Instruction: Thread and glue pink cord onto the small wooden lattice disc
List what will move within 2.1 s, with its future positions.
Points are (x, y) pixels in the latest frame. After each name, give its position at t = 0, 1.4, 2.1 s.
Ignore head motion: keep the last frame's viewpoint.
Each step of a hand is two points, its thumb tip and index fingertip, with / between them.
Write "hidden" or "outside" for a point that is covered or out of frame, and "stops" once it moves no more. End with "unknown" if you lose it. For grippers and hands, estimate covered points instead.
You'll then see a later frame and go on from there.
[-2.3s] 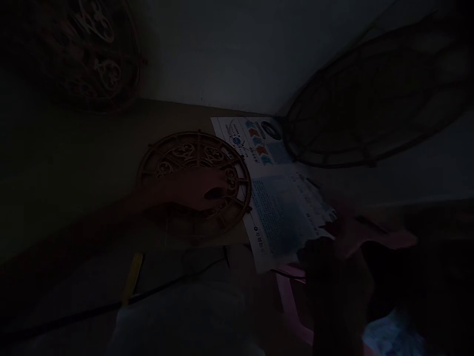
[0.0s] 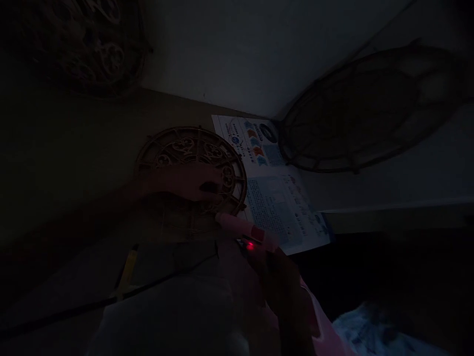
right hand: (248, 242)/(247, 244) (247, 246)/(243, 234) (244, 254)/(244, 234)

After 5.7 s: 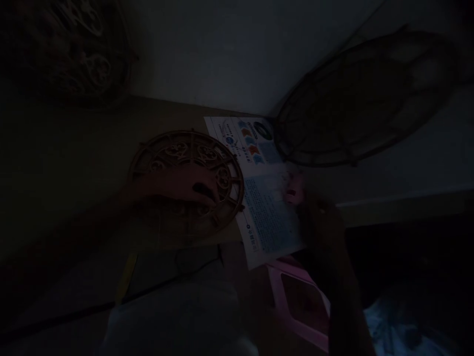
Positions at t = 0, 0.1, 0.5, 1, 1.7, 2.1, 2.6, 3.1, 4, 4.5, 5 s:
left hand: (214, 204)/(218, 206) (215, 207)/(219, 206) (220, 209)/(218, 203) (222, 210)/(220, 203) (215, 211)/(218, 208) (211, 212)/(217, 211) (212, 211)/(214, 206) (209, 211)/(211, 209) (211, 211)/(213, 210) (210, 210)/(214, 208) (216, 207)/(215, 208)

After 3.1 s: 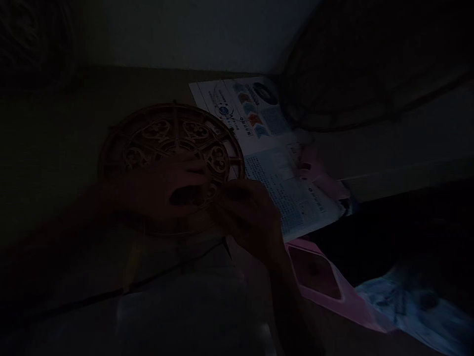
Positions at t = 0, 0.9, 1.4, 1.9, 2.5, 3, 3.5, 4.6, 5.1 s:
left hand: (200, 204)/(203, 200) (201, 203)/(206, 201) (201, 202)/(206, 197) (208, 198)/(207, 197) (206, 193)/(208, 194) (202, 192)/(208, 185) (202, 194)/(203, 193) (202, 198)/(226, 183) (204, 197)/(226, 183)
right hand: (216, 207)/(212, 199) (217, 206)/(215, 202) (218, 206)/(214, 201) (219, 205)/(215, 202) (220, 212)/(215, 200) (224, 209)/(217, 199) (218, 211)/(209, 202) (215, 215)/(220, 189) (219, 213)/(224, 188)

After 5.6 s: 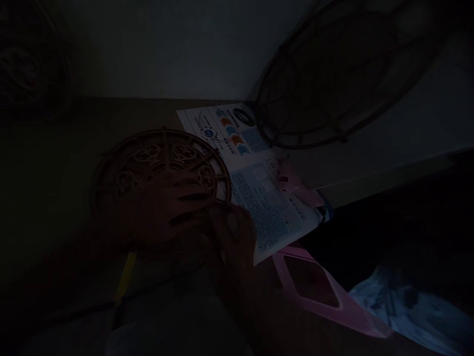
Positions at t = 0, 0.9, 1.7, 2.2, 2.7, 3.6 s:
left hand: (202, 214)/(214, 203) (199, 216)/(213, 209) (203, 203)/(214, 206) (209, 200)/(213, 206) unknown
right hand: (208, 231)/(212, 207) (210, 232)/(208, 212) (206, 235)/(206, 212) (205, 235)/(204, 212) stops

